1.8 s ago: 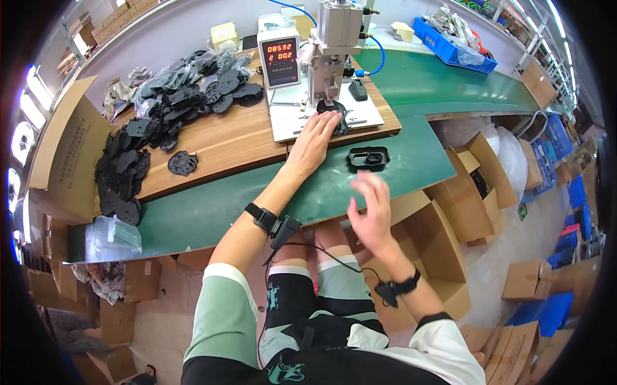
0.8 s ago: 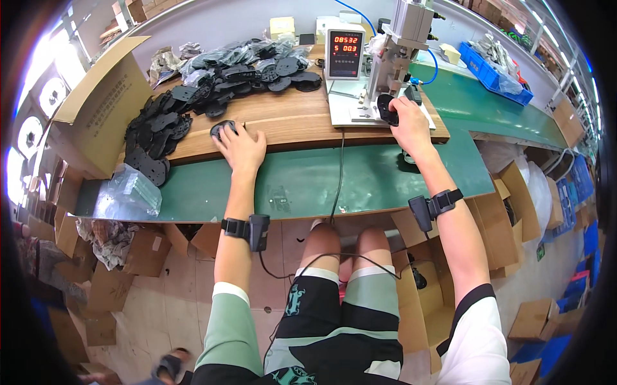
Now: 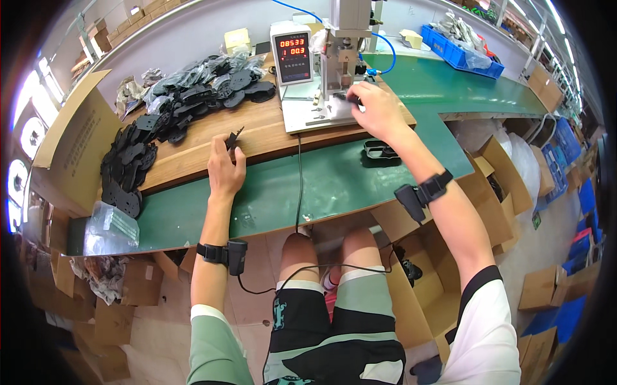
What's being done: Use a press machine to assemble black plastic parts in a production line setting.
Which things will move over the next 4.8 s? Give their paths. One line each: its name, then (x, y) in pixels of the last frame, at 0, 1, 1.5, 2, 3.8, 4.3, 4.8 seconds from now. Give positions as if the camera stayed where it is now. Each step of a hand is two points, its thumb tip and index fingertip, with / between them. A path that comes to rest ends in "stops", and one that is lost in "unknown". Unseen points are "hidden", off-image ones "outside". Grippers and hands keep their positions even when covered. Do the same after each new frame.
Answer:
black plastic plate: (354, 98) (412, 270) (411, 267) (414, 269) hidden hidden hidden
black plastic plate: (232, 142) (344, 102) (345, 102) (342, 103) (339, 107) (339, 104) (410, 251)
black plastic plate: hidden hidden hidden hidden (193, 167) (241, 131) (346, 103)
left hand: (232, 147)/(231, 136) (339, 122)/(356, 109) (341, 124)/(355, 108) (337, 124)/(351, 109) (202, 184)/(193, 164) (240, 149)/(246, 129) (342, 126)/(356, 110)
right hand: (355, 110)/(351, 101) (415, 278)/(418, 273) (401, 268)/(403, 268) (381, 257)/(380, 253) (354, 119)/(344, 108) (348, 113)/(340, 103) (414, 264)/(413, 253)

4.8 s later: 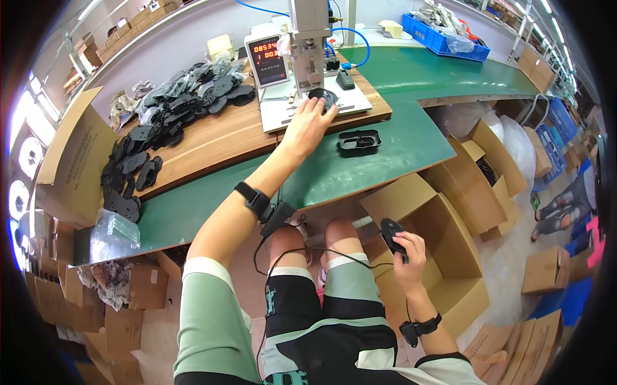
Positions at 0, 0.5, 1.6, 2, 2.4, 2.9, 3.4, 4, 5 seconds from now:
black plastic plate: (393, 238) (406, 260) (407, 276) (408, 282) (408, 282) (408, 282) (408, 282) hidden hidden
black plastic plate: (322, 99) (319, 99) (322, 100) (324, 103) (326, 101) (330, 100) (318, 101) (412, 242) (408, 262)
black plastic plate: (154, 169) (154, 169) (154, 169) (154, 169) (154, 169) (156, 170) (163, 169) (308, 111) (316, 99)
black plastic plate: (145, 175) (145, 175) (145, 175) (145, 175) (145, 175) (147, 177) (171, 162) (210, 141) (210, 141)
open cardboard box: (434, 262) (434, 262) (434, 262) (434, 262) (434, 262) (434, 262) (434, 262) (434, 262) (427, 275)
left hand: (319, 122)/(332, 105) (318, 118)/(329, 104) (313, 117)/(324, 102) (314, 119)/(322, 91) (280, 136)/(281, 105) (168, 186)/(162, 174) (166, 171)/(161, 161) (298, 133)/(313, 114) (314, 116)/(324, 100)
right hand: (399, 251)/(397, 239) (408, 271)/(408, 265) (367, 217)/(365, 210) (331, 128)/(328, 109) (335, 114)/(326, 101) (338, 113)/(328, 100) (331, 112)/(321, 102) (407, 252)/(412, 242) (386, 262)/(394, 249)

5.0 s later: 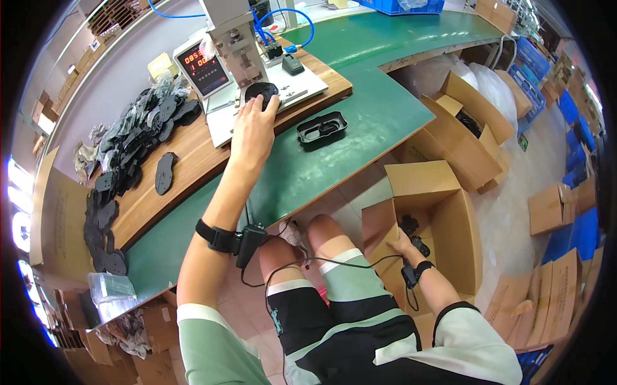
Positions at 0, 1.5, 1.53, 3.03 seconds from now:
black plastic plate: (166, 173) (166, 173) (166, 173) (166, 155)
open cardboard box: (432, 245) (419, 241) stops
left hand: (264, 114)/(271, 94) (267, 116)/(269, 91) (268, 115)/(267, 87) (176, 147)/(157, 151)
right hand: (386, 241)/(391, 225) (309, 143)/(297, 121) (300, 134)/(289, 112) (286, 106)/(270, 99)

